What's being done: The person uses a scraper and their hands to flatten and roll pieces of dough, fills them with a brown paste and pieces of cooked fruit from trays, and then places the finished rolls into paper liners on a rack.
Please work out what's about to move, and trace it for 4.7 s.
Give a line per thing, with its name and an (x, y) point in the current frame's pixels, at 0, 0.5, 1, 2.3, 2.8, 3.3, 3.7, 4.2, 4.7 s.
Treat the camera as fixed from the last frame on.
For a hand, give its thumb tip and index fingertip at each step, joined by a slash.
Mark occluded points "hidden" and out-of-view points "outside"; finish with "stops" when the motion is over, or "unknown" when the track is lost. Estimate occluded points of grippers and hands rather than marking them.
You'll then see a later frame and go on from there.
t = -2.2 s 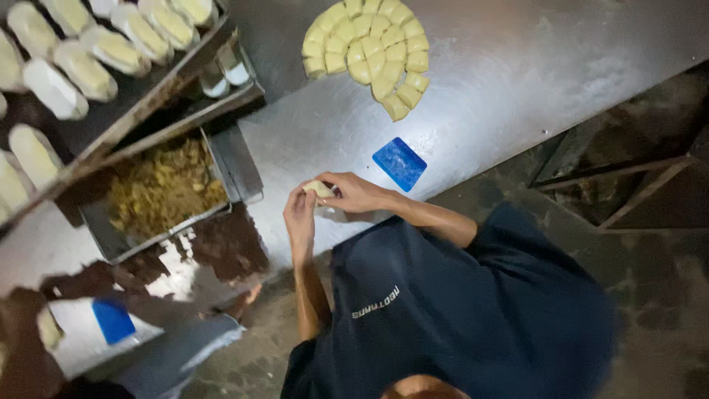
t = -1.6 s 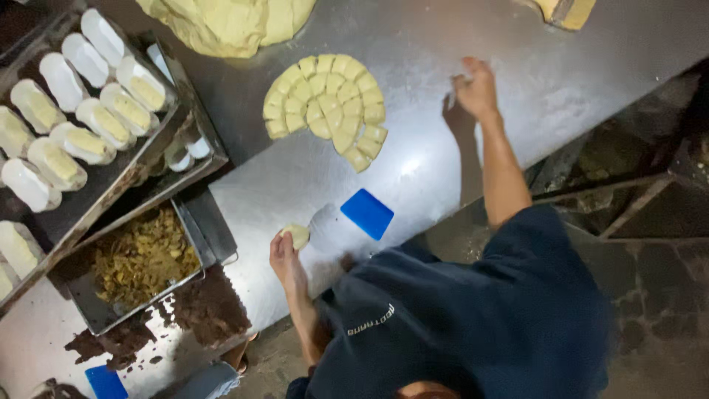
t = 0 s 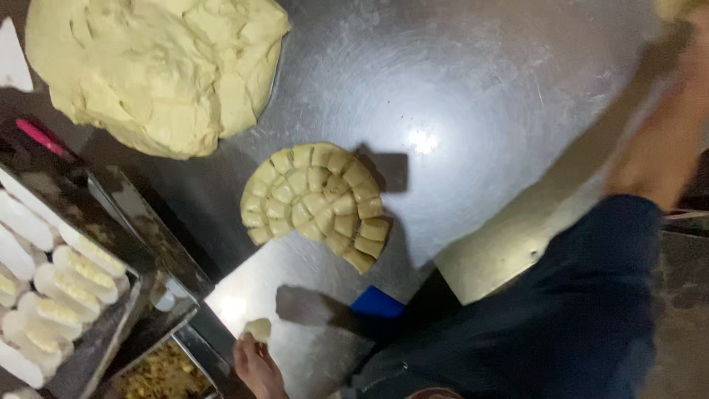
wooden brush with orange-tipped handle: hidden (364, 31) (641, 98) (648, 179) (585, 189) stops
small pale dough piece: (258, 329) (271, 319) (270, 335) (288, 351) (283, 343) (294, 353) (311, 329) (302, 328) (297, 330)
left hand: (245, 335)/(246, 330) (259, 325)/(258, 318) (259, 340)/(257, 332) (279, 346)/(278, 332) (291, 333)/(283, 330) (281, 348)/(279, 342) (296, 333)/(303, 311) (290, 397)/(297, 373) (325, 320)/(308, 310)
right hand: (527, 28)/(533, 19) (343, 31)/(342, 25) (636, 105)/(638, 86) (614, 185)/(623, 145) (277, 299)/(295, 307) (282, 299)/(303, 313) (313, 284)/(317, 295) (337, 331)/(327, 309) (324, 329)/(312, 314)

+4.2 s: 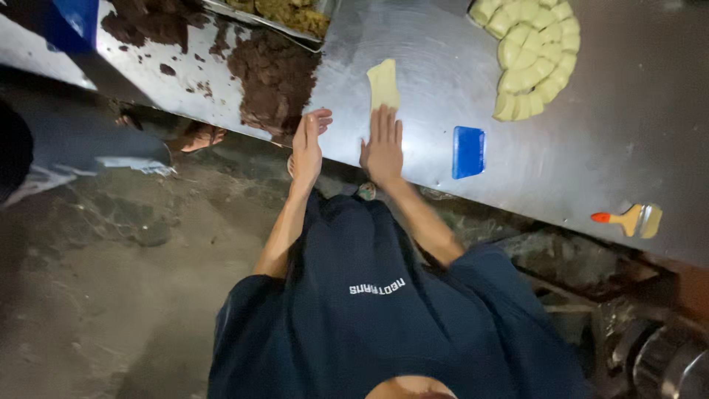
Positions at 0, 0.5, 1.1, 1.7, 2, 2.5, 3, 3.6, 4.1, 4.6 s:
small pale dough piece: (383, 89) (370, 85) (375, 77) (381, 69) (381, 52) (376, 50) (376, 50) (378, 55) (389, 69) (387, 85)
small lump of brown paste: hidden hidden hidden hidden hidden hidden (305, 58) (378, 43) (391, 61) (402, 65)
left hand: (313, 114)/(329, 110) (370, 112)/(367, 90) (379, 126)/(375, 102) (381, 125)/(381, 92) (383, 109)/(381, 78) (383, 115)/(381, 75) (389, 119)/(389, 85) (387, 106)/(382, 75) (387, 95)/(386, 67) (370, 116)/(371, 93)
right hand: (382, 128)/(395, 107) (382, 115)/(381, 94) (386, 119)/(387, 91) (391, 114)/(392, 84) (388, 103)/(387, 76) (314, 75)/(295, 54) (319, 67)/(305, 55) (383, 45)/(381, 42) (409, 78)/(394, 61) (412, 86)/(402, 58)

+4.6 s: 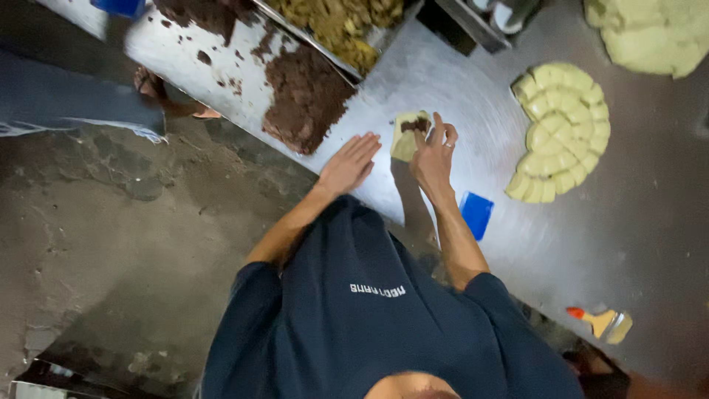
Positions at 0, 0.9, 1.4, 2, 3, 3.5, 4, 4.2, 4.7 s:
piece of cooked yellow-brown fruit: hidden hidden hidden hidden (360, 49) (361, 58) (358, 51) (361, 58) (369, 73)
left hand: (374, 162)/(379, 141) (378, 180)/(387, 159) (376, 180)/(384, 161) (373, 179)/(382, 158) (373, 170)/(381, 157) (360, 53)/(351, 31) (356, 54)/(347, 32) (356, 64)/(348, 39) (354, 70)/(348, 51)
right hand: (420, 145)/(416, 119) (339, 7)/outside (364, 39)/(366, 34) (358, 91)/(369, 73) (353, 57)/(360, 48) (373, 54)/(370, 62) (361, 68)/(361, 53) (367, 75)/(369, 62) (377, 76)/(377, 62)

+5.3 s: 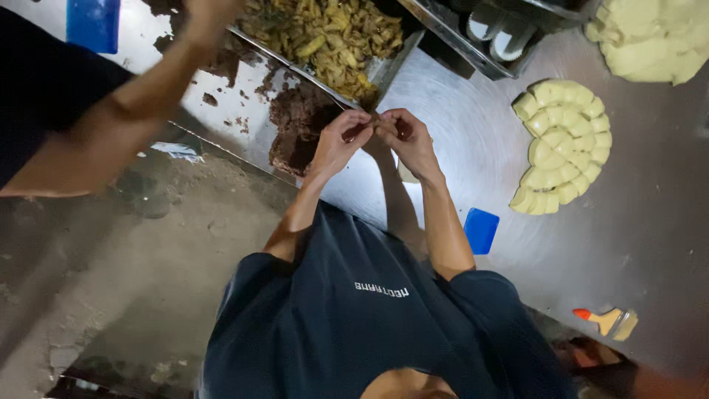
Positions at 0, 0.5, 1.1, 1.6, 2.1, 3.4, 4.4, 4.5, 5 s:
small pale dough piece: (407, 170) (407, 170) (407, 170) (407, 170) (412, 144) (406, 145) (404, 156) stops
piece of cooked yellow-brown fruit: (374, 122) (376, 123) (397, 162) (413, 153) hidden (408, 139) (411, 140) (411, 140) hidden
left hand: (369, 129)/(366, 117) (366, 121)/(367, 110) (393, 165)/(393, 152) (389, 163)/(388, 153) (400, 156)/(403, 146) (392, 164)/(396, 160) (375, 181)/(375, 167) (389, 162)/(387, 144) (398, 145)/(400, 131)
right hand: (380, 131)/(382, 119) (385, 127)/(386, 111) (395, 168)/(399, 155) (415, 159)/(418, 147) (412, 167)/(412, 144) (404, 172)/(407, 164) (417, 198)/(412, 178) (420, 175)/(418, 154) (418, 149)/(416, 137)

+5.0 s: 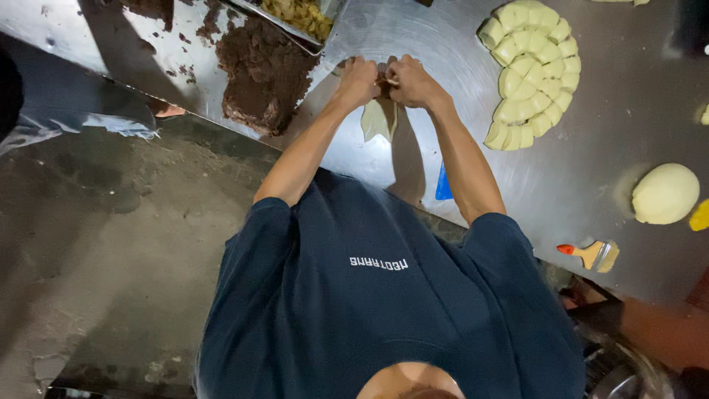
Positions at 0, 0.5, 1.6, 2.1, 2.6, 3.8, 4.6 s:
blue plastic dough scraper: (446, 182) (446, 182) (446, 182) (446, 182) (446, 182) (434, 190) (330, 152)
small pale dough piece: (380, 106) (385, 86) (380, 81) (380, 91) (390, 85) (380, 136) (348, 135)
left hand: (374, 91)/(374, 74) (374, 95)/(380, 82) (368, 105)/(377, 92) (373, 109)/(379, 98) (382, 82)/(385, 68) (376, 148)/(386, 128) (337, 141)/(340, 127)
right hand: (395, 92)/(391, 78) (393, 98)/(388, 83) (387, 103)/(385, 94) (387, 112)/(387, 100) (408, 70)/(411, 58) (423, 185)/(469, 178) (375, 124)/(381, 129)

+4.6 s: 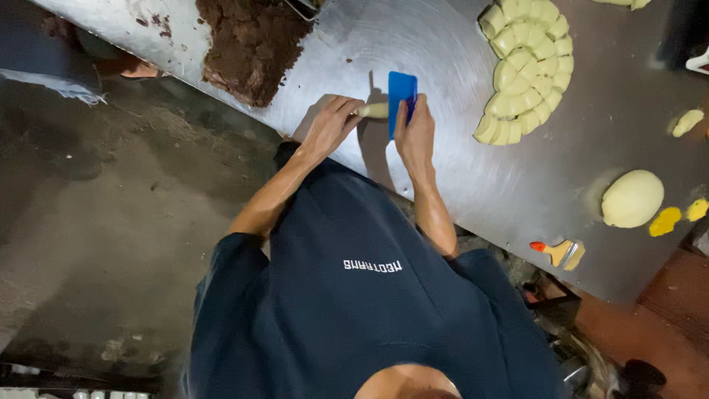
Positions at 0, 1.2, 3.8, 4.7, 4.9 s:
blue plastic dough scraper: (402, 102) (449, 127) (432, 91) (496, 149) (496, 149)
small pale dough piece: (373, 111) (402, 104) outside hidden hidden
small pale dough piece: (486, 130) (486, 130) (486, 130) (441, 62) (337, 48)
left hand: (360, 118)/(364, 103) (397, 115)/(408, 90) outside (454, 70)/(453, 53) (350, 51)/(341, 33)
right hand: (400, 103)/(405, 109) (447, 122)/(471, 109) (425, 82)/(439, 67) (445, 139)/(463, 128) (386, 94)/(416, 82)

